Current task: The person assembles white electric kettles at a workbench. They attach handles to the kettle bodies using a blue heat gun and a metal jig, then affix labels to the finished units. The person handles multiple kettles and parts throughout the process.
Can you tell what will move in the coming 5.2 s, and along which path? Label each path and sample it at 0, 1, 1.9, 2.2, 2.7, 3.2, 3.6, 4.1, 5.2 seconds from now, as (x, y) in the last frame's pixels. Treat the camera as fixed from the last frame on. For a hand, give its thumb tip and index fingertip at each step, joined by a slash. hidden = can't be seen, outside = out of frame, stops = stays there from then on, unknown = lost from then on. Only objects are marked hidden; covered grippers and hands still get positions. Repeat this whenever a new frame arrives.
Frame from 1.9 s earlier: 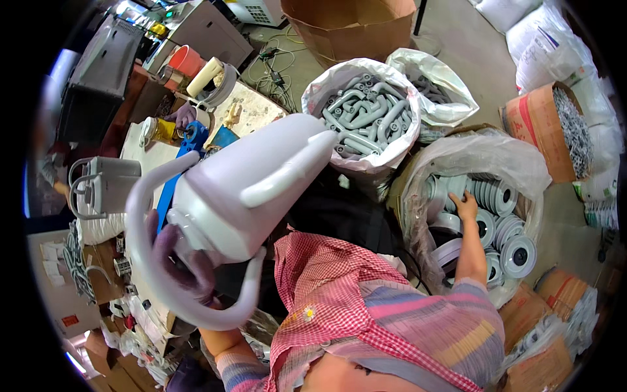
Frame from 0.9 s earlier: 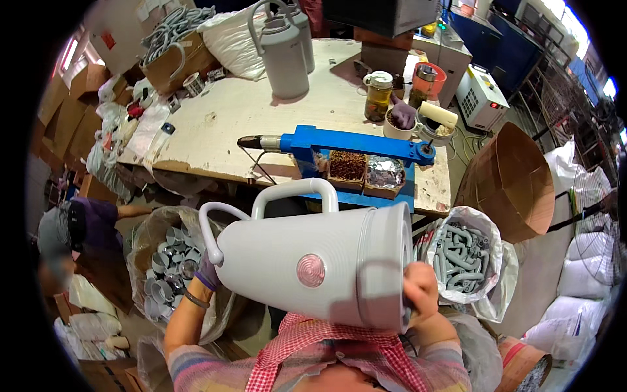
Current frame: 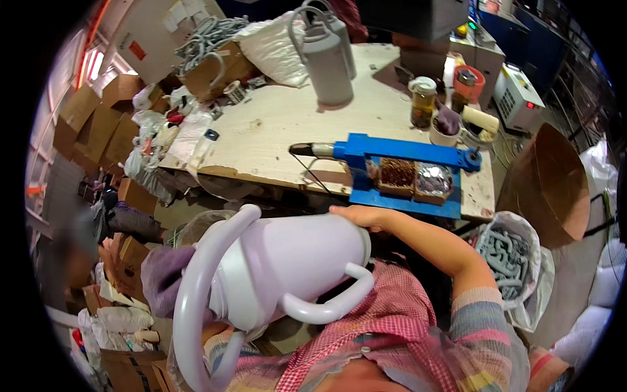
grey plastic kettle body: (284, 263) (221, 138) (217, 132) stops
round grey kettle base: (363, 243) (250, 166) (241, 159) (241, 159) (241, 159) (241, 159) (241, 159) (241, 159) hidden
grey plastic kettle body: (328, 68) (315, 69) (393, 194) (446, 241) (556, 229) hidden hidden hidden (522, 232)
left hand: (201, 282)/(163, 260) (198, 92)/(185, 96) (302, 185)/(314, 202) (365, 194)/(380, 195) (391, 182)/(388, 173) (386, 178)/(384, 172) (388, 181)/(380, 177) (386, 178)/(383, 172) (469, 155)/(468, 144)
right hand: (322, 203)/(325, 212) (277, 26)/(283, 33) (501, 192)/(505, 150) (542, 244)/(534, 231) (545, 282)/(543, 269) unknown

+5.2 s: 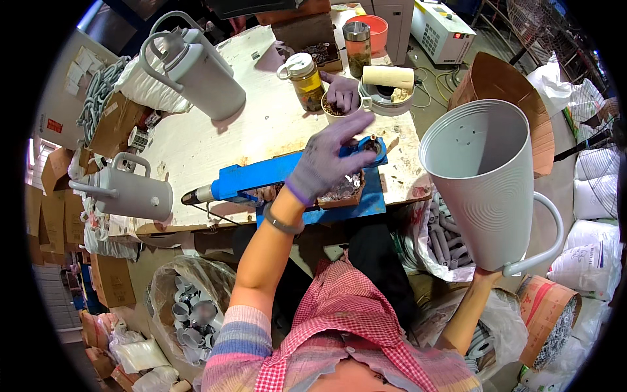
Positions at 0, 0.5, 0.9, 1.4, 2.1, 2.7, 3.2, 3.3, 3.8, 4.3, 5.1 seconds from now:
grey plastic kettle body: (485, 184) (491, 191) (476, 190) (468, 186) (334, 154) (327, 160) (322, 157) (323, 158) (326, 165) (324, 158) (316, 156)
grey kettle side handle: hidden hidden hidden hidden hidden hidden hidden hidden hidden (445, 234) (479, 254)
left hand: (373, 149)/(370, 132) (332, 183)/(330, 176) (365, 149)/(364, 135) (376, 147)/(371, 126) (257, 176)/(262, 177) (259, 197)/(263, 196) (249, 194)/(257, 198) (251, 194)/(258, 198) (253, 189)/(252, 184) (254, 182)/(253, 175) (249, 180)/(247, 172)
right hand: (512, 252)/(508, 238) (512, 258)/(507, 245) (506, 258)/(502, 247) (525, 238)/(525, 226) (436, 138)/(428, 125) (432, 146)/(423, 132) (419, 141)/(418, 127) (422, 142)/(419, 127) (462, 192)/(460, 194) (439, 241)/(441, 234) (474, 251)/(483, 242)

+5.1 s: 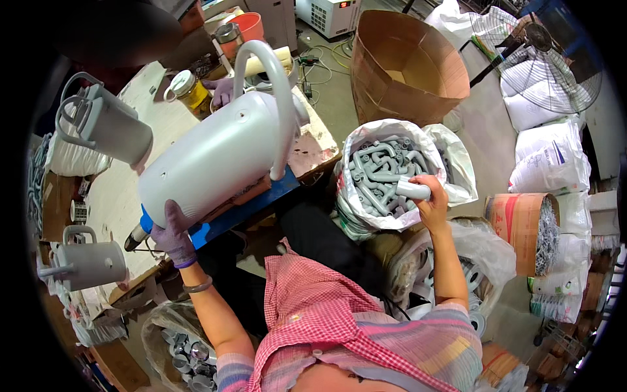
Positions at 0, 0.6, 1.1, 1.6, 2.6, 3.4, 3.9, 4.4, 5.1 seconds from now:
grey plastic kettle body: (218, 159) (215, 159) (201, 166) (202, 163) (203, 164) (299, 137) (322, 131) (321, 130) (329, 144)
grey kettle side handle: (413, 190) (242, 65) (186, 63) (177, 102) (176, 131) (335, 85) (372, 101) (368, 104) (379, 115)
left hand: (166, 203)/(165, 198) (174, 195)/(171, 192) (178, 195)/(177, 192) (181, 193)/(180, 191) (192, 199)/(190, 196) (221, 191)/(218, 189) (245, 128)/(242, 123) (254, 123)/(251, 115) (241, 185)/(238, 179)
right hand: (407, 190)/(413, 177) (229, 14)/(218, 33) (180, 62)/(191, 71) (163, 109)/(178, 108) (169, 139)/(179, 128) (309, 82)/(320, 82) (358, 100)/(362, 99) (356, 105)/(359, 102) (364, 115)/(370, 113)

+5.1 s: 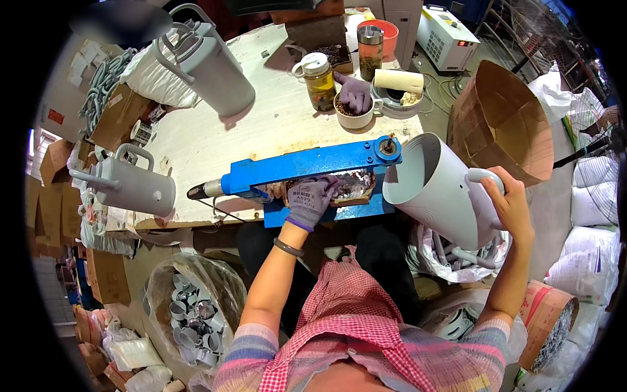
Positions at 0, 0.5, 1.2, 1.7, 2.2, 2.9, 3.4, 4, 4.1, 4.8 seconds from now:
grey plastic kettle body: (443, 191) (444, 189) (448, 188) (447, 167) (410, 153) (407, 156) (401, 156) (405, 158) (404, 158) (412, 161)
grey kettle side handle: (493, 184) (490, 185) (495, 185) (482, 138) (425, 113) (423, 129) (426, 127) (427, 132) (427, 132) (427, 127)
left hand: (336, 188)/(334, 180) (336, 187)/(334, 181) (375, 142)/(380, 131) (366, 146)/(363, 136) (366, 146)/(363, 162) (368, 151)/(368, 163) (372, 148)/(373, 160) (374, 152)/(374, 158) (372, 152)/(373, 156) (370, 143)/(373, 152)
right hand: (483, 180)/(484, 178) (481, 182)/(484, 180) (487, 181)/(487, 178) (465, 132)/(468, 135) (398, 112)/(415, 114) (395, 129)/(420, 132) (404, 126)/(421, 128) (401, 135)/(420, 133) (395, 134)/(417, 133) (393, 127)/(412, 128)

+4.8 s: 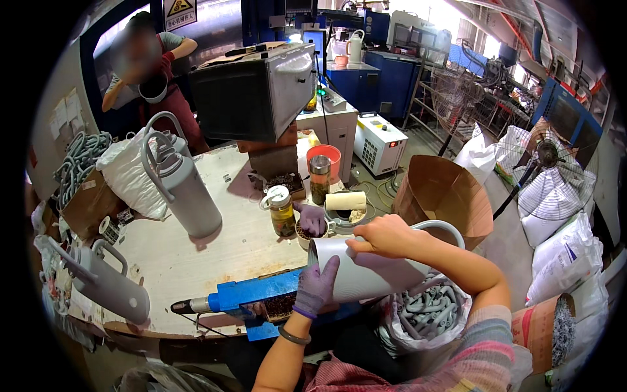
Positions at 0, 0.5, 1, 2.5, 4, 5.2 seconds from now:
grey plastic kettle body: (370, 267) (438, 334) (354, 327) (254, 331) (247, 367) (179, 371)
grey kettle side handle: (377, 238) (473, 279) (319, 279) (204, 295) (221, 379) (140, 367)
round grey kettle base: hidden hidden (474, 382) (382, 391) (313, 342) (195, 332)
left hand: (335, 260)/(337, 266) (354, 340)/(363, 334) (349, 346)/(348, 333) (200, 361)/(204, 350) outside unknown
right hand: (352, 245)/(365, 242) (488, 274)/(482, 289) (472, 374)/(475, 375) (401, 377)/(389, 367) (335, 310)/(294, 299) (201, 330)/(197, 330)

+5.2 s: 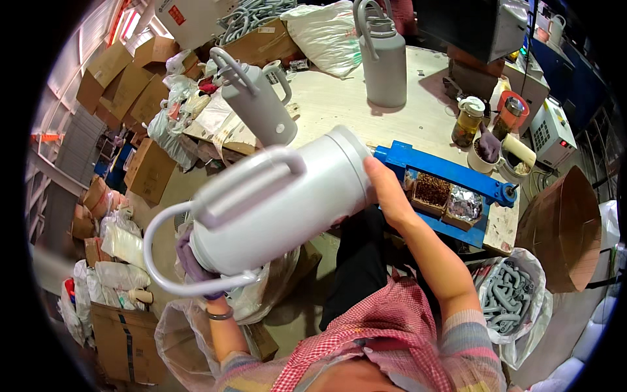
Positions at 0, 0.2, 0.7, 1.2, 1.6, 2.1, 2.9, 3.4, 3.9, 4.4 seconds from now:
grey plastic kettle body: (279, 206) (297, 214) (294, 249) (268, 240) (275, 224) (242, 173) (273, 115) (260, 106) stops
grey plastic kettle body: (384, 69) (384, 69) (384, 69) (384, 69) (384, 69) (384, 69) (378, 67) (373, 104) (467, 274) hidden
grey kettle side handle: (247, 182) (258, 197) (259, 201) (244, 252) (217, 183) (278, 150) (293, 85) (282, 78) stops
round grey kettle base: (357, 162) (363, 174) (349, 221) (345, 201) (343, 185) (268, 186) (283, 144) (288, 143) (295, 143) (295, 143)
left hand: (194, 248)/(190, 233) (220, 249)/(224, 238) (236, 258)/(248, 253) (187, 273)/(182, 259) (194, 257)/(195, 248) (206, 141)/(200, 128) (249, 54)/(242, 58) (275, 130)/(282, 119) (391, 218)/(405, 212) (427, 191)/(426, 187)
right hand: (368, 160)/(353, 164) (357, 182)/(361, 177) (348, 280)/(347, 235) (383, 165)/(347, 165) (357, 214)/(340, 189) (288, 150)/(290, 131) (365, 2)/(368, 10) (540, 80)/(528, 92) (553, 297)/(548, 277) unknown

